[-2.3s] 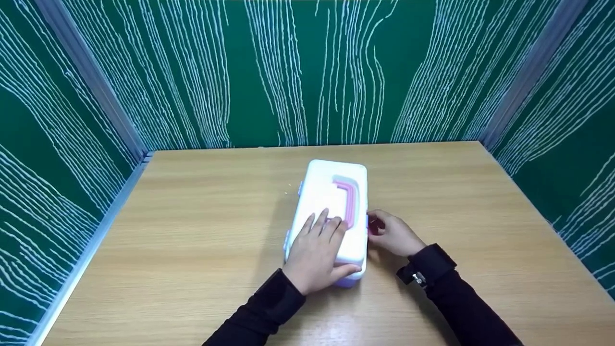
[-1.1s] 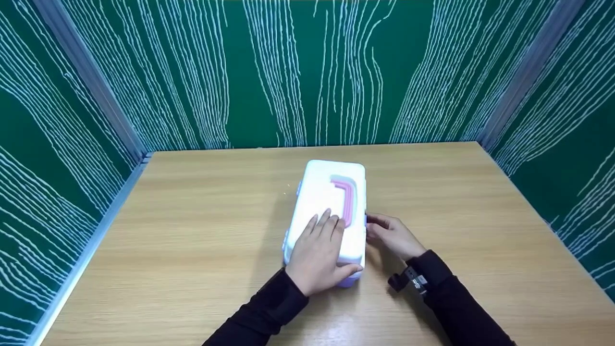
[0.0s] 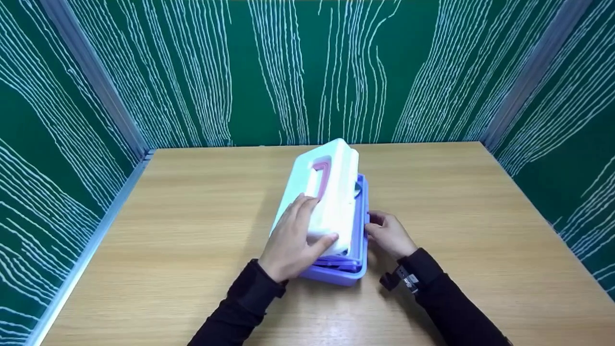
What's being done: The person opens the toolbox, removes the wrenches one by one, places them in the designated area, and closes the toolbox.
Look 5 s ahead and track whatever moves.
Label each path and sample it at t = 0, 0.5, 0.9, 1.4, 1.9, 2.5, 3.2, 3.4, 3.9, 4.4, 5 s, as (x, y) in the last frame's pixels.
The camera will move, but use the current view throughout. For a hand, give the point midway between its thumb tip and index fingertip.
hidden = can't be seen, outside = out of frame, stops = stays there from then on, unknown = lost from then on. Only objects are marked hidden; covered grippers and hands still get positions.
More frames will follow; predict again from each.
purple toolbox with white lid: (323, 214) (322, 213) (320, 213) (311, 213) (304, 215) (299, 216) stops
left hand: (339, 214) (322, 209) (292, 202) (262, 203) (244, 212) (239, 211) (240, 231) (241, 233) (242, 237) (238, 232) (237, 176)

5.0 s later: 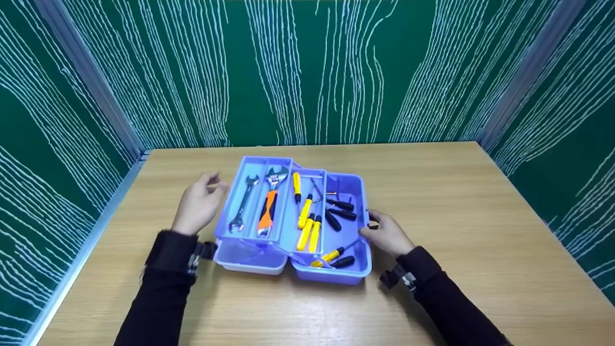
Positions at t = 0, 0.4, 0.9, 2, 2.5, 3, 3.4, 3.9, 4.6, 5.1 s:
silver open-ended wrench: (245, 203) (245, 203) (247, 199) (245, 191) (237, 188) (272, 169) (318, 193) (335, 198) (369, 188) (404, 186)
left hand: (234, 177) (260, 173) (262, 198) (261, 194) (255, 186) (283, 171) (329, 195) (344, 205) (305, 188) (250, 183)
right hand: (373, 219) (373, 219) (373, 220) (372, 219) (373, 218) (384, 187) (355, 190) (342, 204) (376, 190) (413, 184)

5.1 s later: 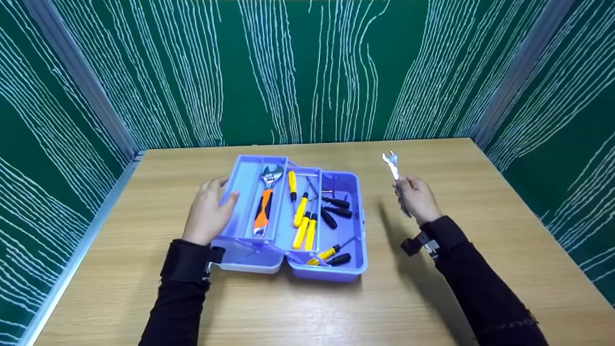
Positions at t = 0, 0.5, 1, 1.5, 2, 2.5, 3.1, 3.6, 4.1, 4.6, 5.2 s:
silver open-ended wrench: (399, 183) (401, 198) (401, 205) (396, 206) stops
left hand: (245, 182) (239, 198) (237, 199) (238, 199) (237, 200) (238, 199) (237, 200) (237, 200) (252, 178) (284, 178) (282, 202)
right hand: (407, 180) (411, 194) (409, 204) (408, 209) (408, 217) (403, 202) (369, 205) (368, 212) stops

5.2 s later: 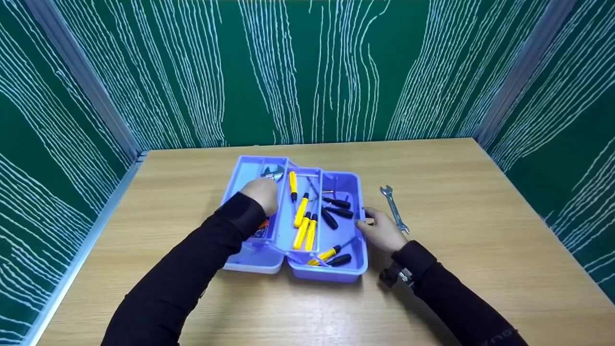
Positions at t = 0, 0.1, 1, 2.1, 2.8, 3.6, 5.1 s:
adjustable wrench with orange handle: (266, 200) (265, 199) (254, 186) (272, 173) (322, 199) (334, 201) (440, 195)
left hand: (283, 203) (283, 203) (279, 192) (286, 170) (333, 202) (342, 209) (236, 208)
right hand: (369, 213) (369, 213) (368, 213) (370, 187) (334, 197) (345, 196) (447, 188)

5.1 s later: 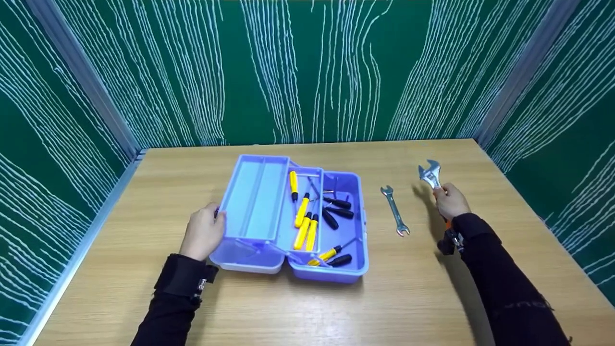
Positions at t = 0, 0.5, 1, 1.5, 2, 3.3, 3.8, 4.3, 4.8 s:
adjustable wrench with orange handle: (441, 196) (440, 203) (440, 204) (436, 207) stops
left hand: (237, 208) (236, 207) (237, 208) (237, 209) (237, 207) (234, 205) (234, 224) (237, 231) (234, 225)
right hand: (447, 189) (445, 196) (446, 199) (444, 206) (442, 201) (370, 213) stops

